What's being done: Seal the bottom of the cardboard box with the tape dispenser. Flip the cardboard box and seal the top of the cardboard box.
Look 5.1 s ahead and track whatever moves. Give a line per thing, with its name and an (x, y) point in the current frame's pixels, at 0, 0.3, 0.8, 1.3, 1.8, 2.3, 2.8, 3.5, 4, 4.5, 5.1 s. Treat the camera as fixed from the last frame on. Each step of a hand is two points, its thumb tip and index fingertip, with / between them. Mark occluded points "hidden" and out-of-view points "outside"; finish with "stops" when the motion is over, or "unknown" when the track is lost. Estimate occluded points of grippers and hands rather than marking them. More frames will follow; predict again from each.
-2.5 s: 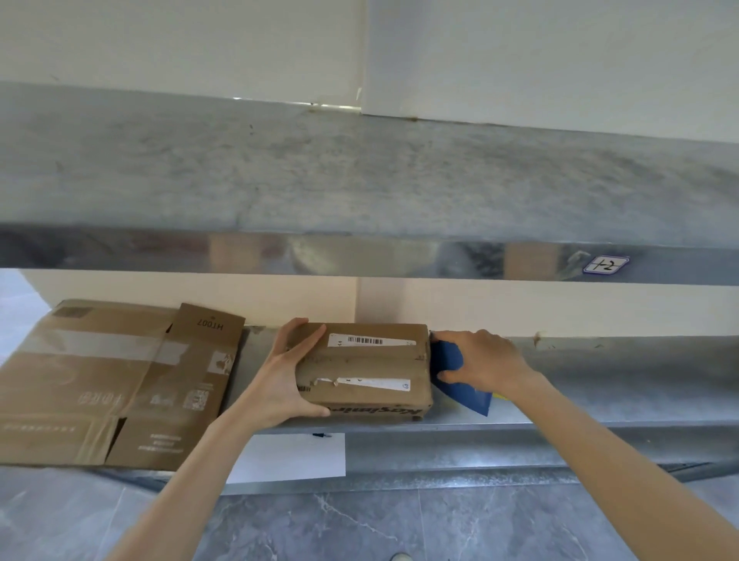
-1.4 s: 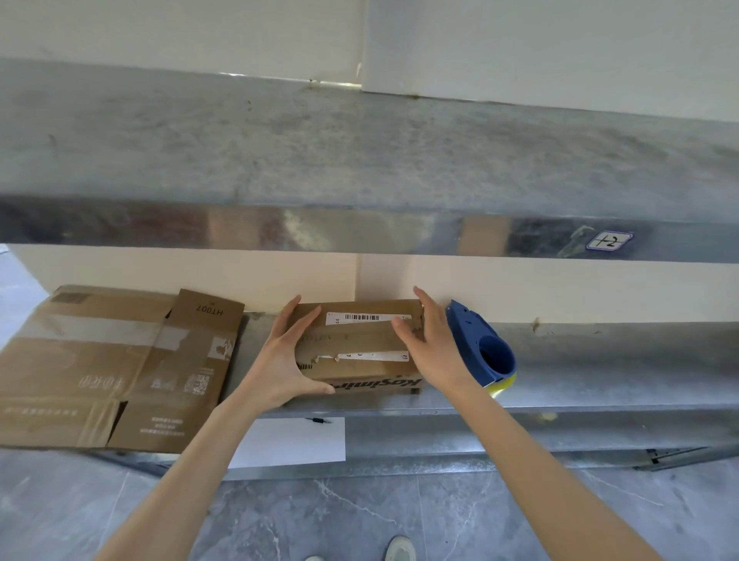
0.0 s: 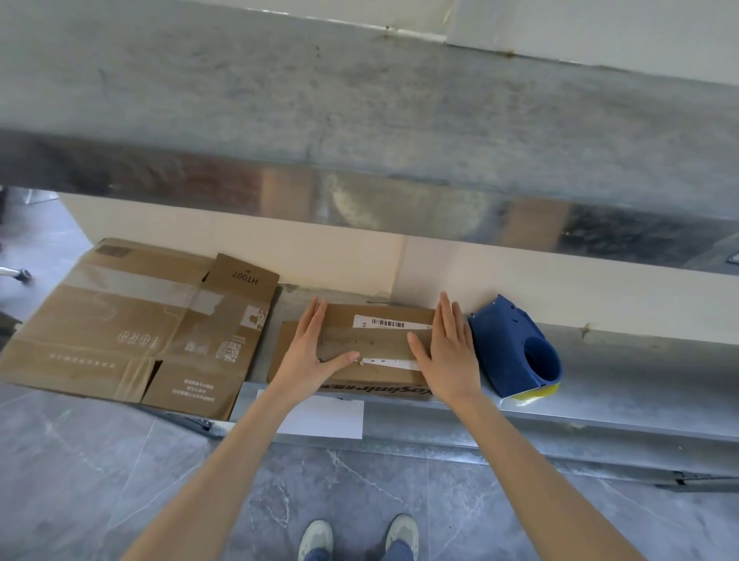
small cardboard box with barcode label: (375, 350) (374, 349) (378, 350) (378, 350) (375, 350) (379, 341) (387, 337) (382, 342) (376, 339) stops
blue tape dispenser: (516, 350) (516, 350) (516, 350) (516, 350) (516, 350) (516, 350) (502, 343) (498, 337) (512, 341) (517, 365) (518, 390)
left hand: (360, 353)/(325, 297) (356, 332)/(340, 298) (339, 332)/(320, 297) (327, 328)/(327, 301) (365, 340)/(342, 293) (361, 344)/(338, 291) (376, 321)/(369, 295) (421, 357)/(406, 330) (445, 356)/(440, 330) (464, 375)/(484, 345) (464, 427)/(487, 395)
right hand: (411, 331)/(440, 297) (391, 333)/(424, 296) (418, 335)/(442, 303) (424, 326)/(444, 303) (395, 337)/(404, 300) (396, 329)/(421, 298) (496, 355)/(516, 315) (501, 357)/(506, 299) (531, 369)/(511, 305) (559, 400)/(521, 348) (557, 414)/(517, 377)

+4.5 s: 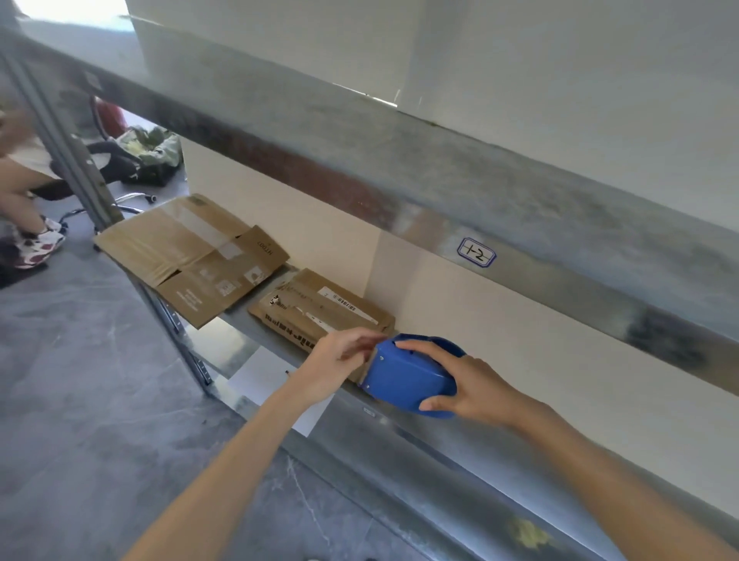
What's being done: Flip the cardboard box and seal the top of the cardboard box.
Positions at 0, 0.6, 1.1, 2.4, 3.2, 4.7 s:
small cardboard box with barcode label: (321, 317) (321, 317) (321, 317) (326, 321) (326, 321) (325, 337)
blue tape dispenser: (412, 375) (410, 400) (439, 371) (434, 352) (434, 351) (404, 372)
left hand: (358, 354)/(384, 337) (343, 398)/(370, 379) (327, 377)/(333, 363) (350, 365)/(349, 348) (349, 357)/(346, 351) (334, 390)/(341, 360)
right hand: (420, 404)/(400, 342) (416, 417)/(388, 363) (433, 381)/(407, 337) (430, 360)/(406, 319) (430, 359)/(406, 317) (400, 385)/(375, 340)

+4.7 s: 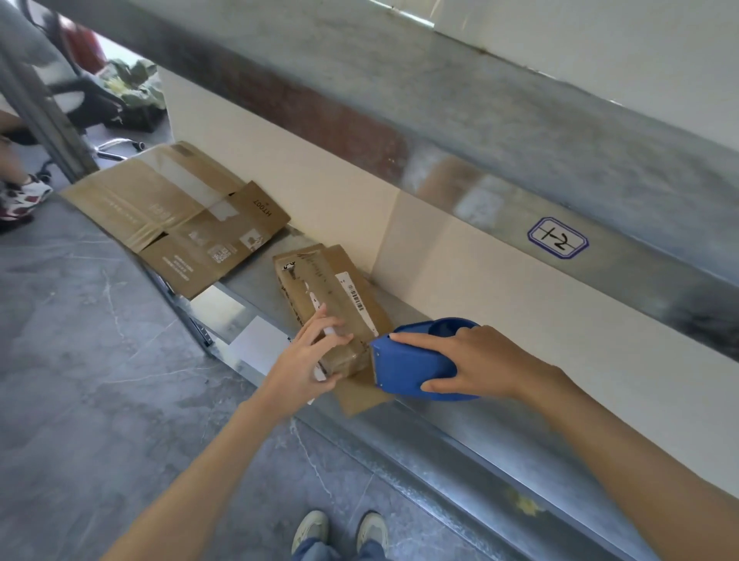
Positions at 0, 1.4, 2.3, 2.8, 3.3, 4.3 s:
blue tape dispenser: (424, 361) (448, 345) (432, 353) (437, 354) (446, 360) (459, 355)
left hand: (343, 372)/(351, 341) (319, 373)/(330, 341) (320, 374)/(331, 342) (320, 374)/(331, 343) (320, 375)/(331, 343) (333, 365)/(330, 343)
right hand: (418, 373)/(391, 323) (445, 358)/(423, 307) (411, 361)/(408, 311) (423, 353)/(440, 311) (433, 357)/(449, 330) (351, 359)/(353, 333)

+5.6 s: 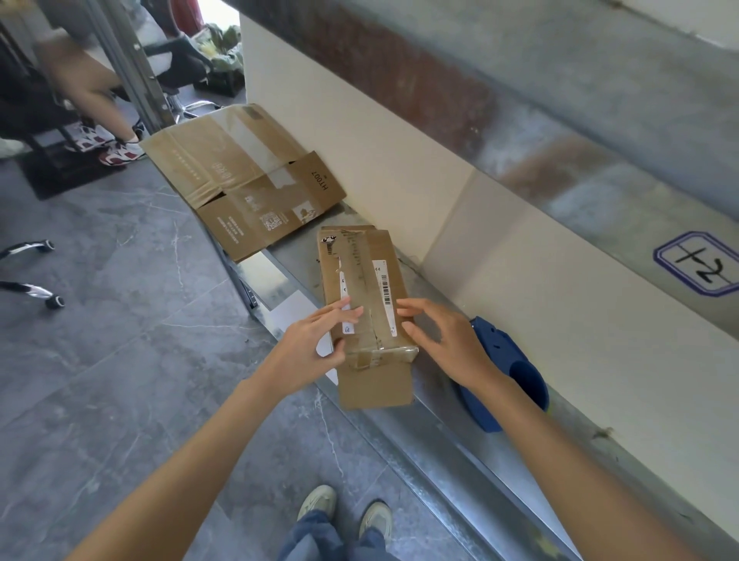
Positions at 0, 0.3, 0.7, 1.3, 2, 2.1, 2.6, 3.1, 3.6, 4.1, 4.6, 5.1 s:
small cardboard box with barcode label: (366, 303) (368, 303) (367, 303) (367, 303) (366, 303) (367, 303) (367, 305) (367, 305) (366, 303) (362, 285) (358, 274) (344, 271)
left hand: (342, 345)/(360, 321) (338, 346)/(358, 327) (338, 346)/(358, 324) (337, 345)/(357, 325) (334, 343)/(355, 326) (338, 343)/(357, 327) (353, 363)/(358, 325) (359, 357)/(358, 329) (358, 358)/(356, 328) (331, 317)/(333, 257) (326, 272)/(340, 221) (303, 281)/(313, 241)
right hand: (406, 326)/(397, 302) (420, 333)/(400, 310) (415, 331)/(399, 310) (419, 332)/(398, 308) (417, 334)/(396, 319) (420, 336)/(396, 319) (412, 356)/(393, 317) (378, 354)/(393, 328) (390, 354)/(394, 304) (409, 326)/(403, 282) (403, 329)/(424, 291) (362, 325)/(412, 291)

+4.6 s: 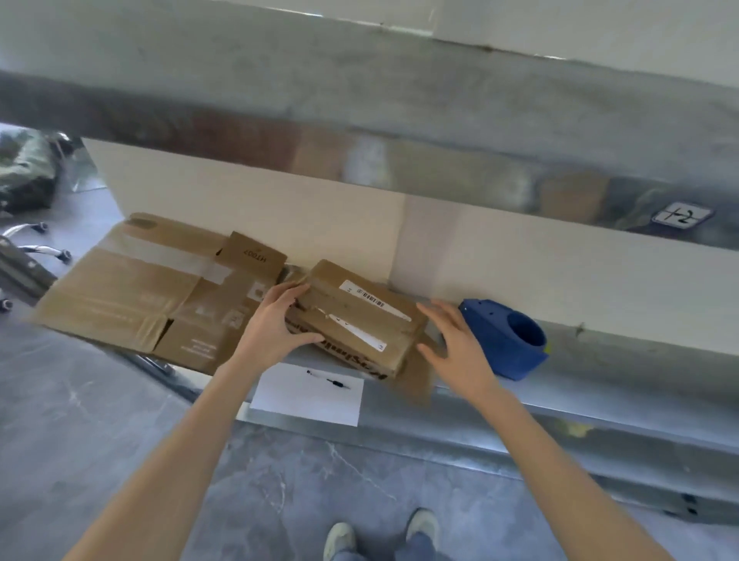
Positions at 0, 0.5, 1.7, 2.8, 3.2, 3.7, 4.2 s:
small cardboard box with barcode label: (358, 322) (341, 326) (315, 368) (420, 342) (427, 336) stops
blue tape dispenser: (505, 339) (505, 339) (505, 339) (505, 339) (488, 339) (484, 330) (479, 317)
left hand: (322, 335)/(305, 283) (307, 357)/(294, 315) (307, 441)/(270, 361) (427, 393)/(403, 359) (422, 394)/(397, 365) (421, 404)/(407, 378) (414, 395)/(410, 370)
right hand: (419, 343)/(418, 303) (381, 361)/(403, 308) (365, 375)/(379, 312) (447, 344)/(429, 318) (488, 326)/(478, 296) (490, 347)/(479, 295) (486, 325)/(475, 281)

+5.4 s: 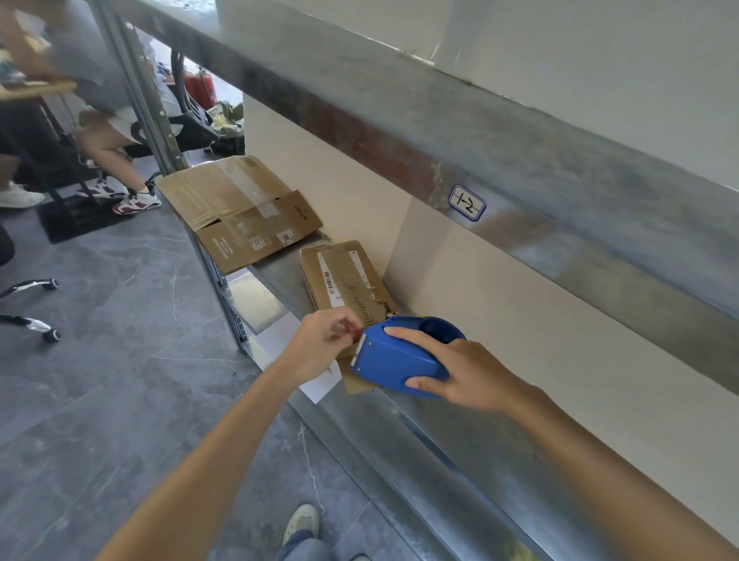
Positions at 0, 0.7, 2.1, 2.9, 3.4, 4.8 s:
small cardboard box with barcode label: (345, 291) (345, 291) (345, 290) (343, 285) (345, 286) (329, 294)
blue tape dispenser: (406, 357) (421, 362) (425, 359) (430, 361) (430, 360) (391, 359)
left hand: (347, 338)/(362, 336) (316, 341)/(317, 338) (342, 339)/(343, 322) (345, 324)/(348, 316) (346, 347)/(348, 322) (331, 351)/(334, 316)
right hand: (407, 377)/(389, 324) (417, 369)/(397, 319) (415, 361)/(403, 309) (417, 363)/(408, 311) (416, 361)/(404, 311) (380, 357)/(355, 328)

